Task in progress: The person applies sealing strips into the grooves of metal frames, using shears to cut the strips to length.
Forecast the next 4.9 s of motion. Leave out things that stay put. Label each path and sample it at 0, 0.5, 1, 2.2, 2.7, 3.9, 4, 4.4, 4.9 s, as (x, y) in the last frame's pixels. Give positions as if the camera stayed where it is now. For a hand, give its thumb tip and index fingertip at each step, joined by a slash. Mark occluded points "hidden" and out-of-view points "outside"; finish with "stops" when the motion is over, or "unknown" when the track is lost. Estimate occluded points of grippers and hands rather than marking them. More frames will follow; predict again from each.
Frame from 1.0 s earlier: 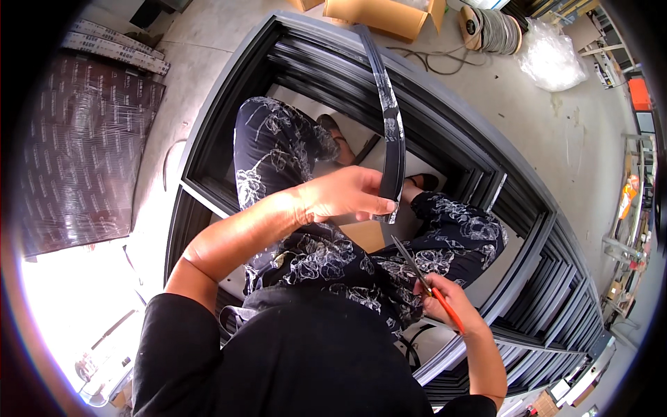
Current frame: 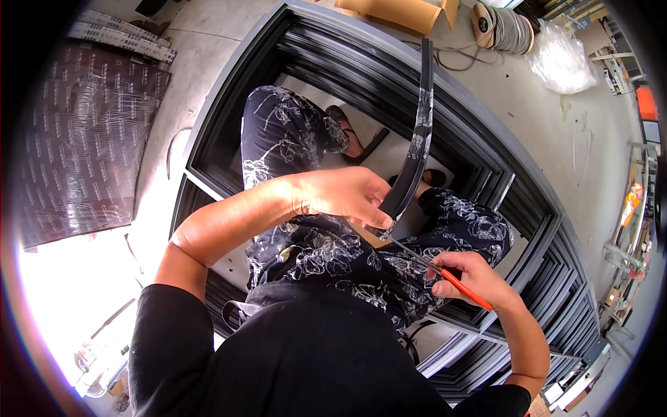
black rubber sealing strip: (421, 138) (436, 144) (427, 126) (396, 87) (390, 82) (431, 74) (410, 62) (350, 34) (284, 100)
orange-handled scissors: (440, 271) (433, 279) (453, 268) (403, 255) (403, 248) (480, 313) (475, 304) hidden hidden
left hand: (390, 226)/(384, 225) (389, 230)/(376, 230) (405, 202)/(408, 204) (408, 162)/(409, 161) (404, 165)/(404, 165) (398, 135)/(401, 138) (392, 124)/(396, 127) (318, 65)/(326, 74) (221, 177)/(221, 164)
right hand: (427, 292)/(433, 279) (420, 300)/(431, 290) (439, 283)/(444, 280) (417, 247)/(390, 259) (420, 236)/(386, 256) (474, 309)/(475, 315) (474, 313)/(476, 316) (537, 253)/(541, 249) (326, 38)/(318, 52)

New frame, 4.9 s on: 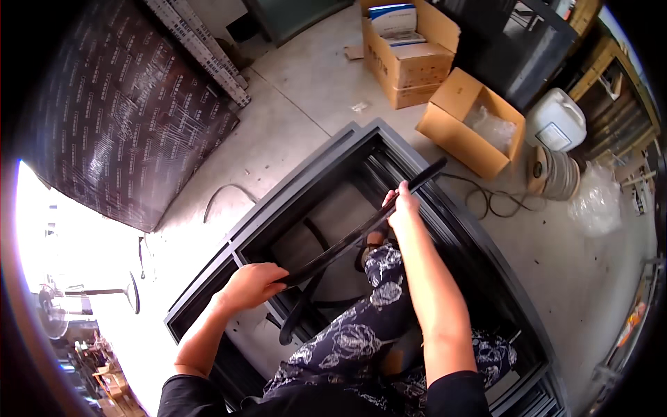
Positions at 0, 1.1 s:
black rubber sealing strip: (354, 237) (326, 221)
left hand: (283, 292)/(283, 279) (373, 140)/(360, 123)
right hand: (403, 176)/(392, 187) (354, 171)/(340, 175)

